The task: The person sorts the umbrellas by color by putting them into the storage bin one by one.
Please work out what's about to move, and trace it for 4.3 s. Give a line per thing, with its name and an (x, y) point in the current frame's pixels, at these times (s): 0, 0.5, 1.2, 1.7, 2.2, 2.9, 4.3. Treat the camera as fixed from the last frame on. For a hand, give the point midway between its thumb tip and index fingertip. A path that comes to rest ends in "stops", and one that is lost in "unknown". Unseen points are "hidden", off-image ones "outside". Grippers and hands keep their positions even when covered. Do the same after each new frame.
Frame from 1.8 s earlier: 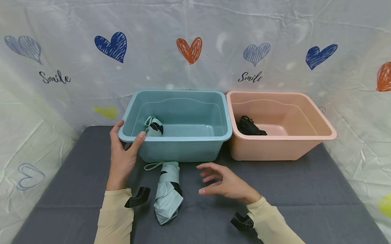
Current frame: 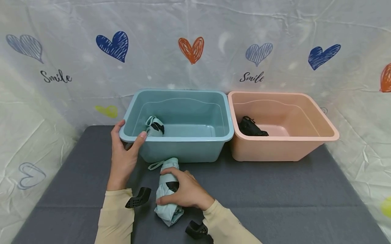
folded light blue umbrella: (168, 190) (180, 186) (187, 157) (172, 121) (167, 120) (163, 126) (169, 130)
right hand: (149, 184) (158, 181) (169, 149) (152, 112) (149, 109) (147, 119) unknown

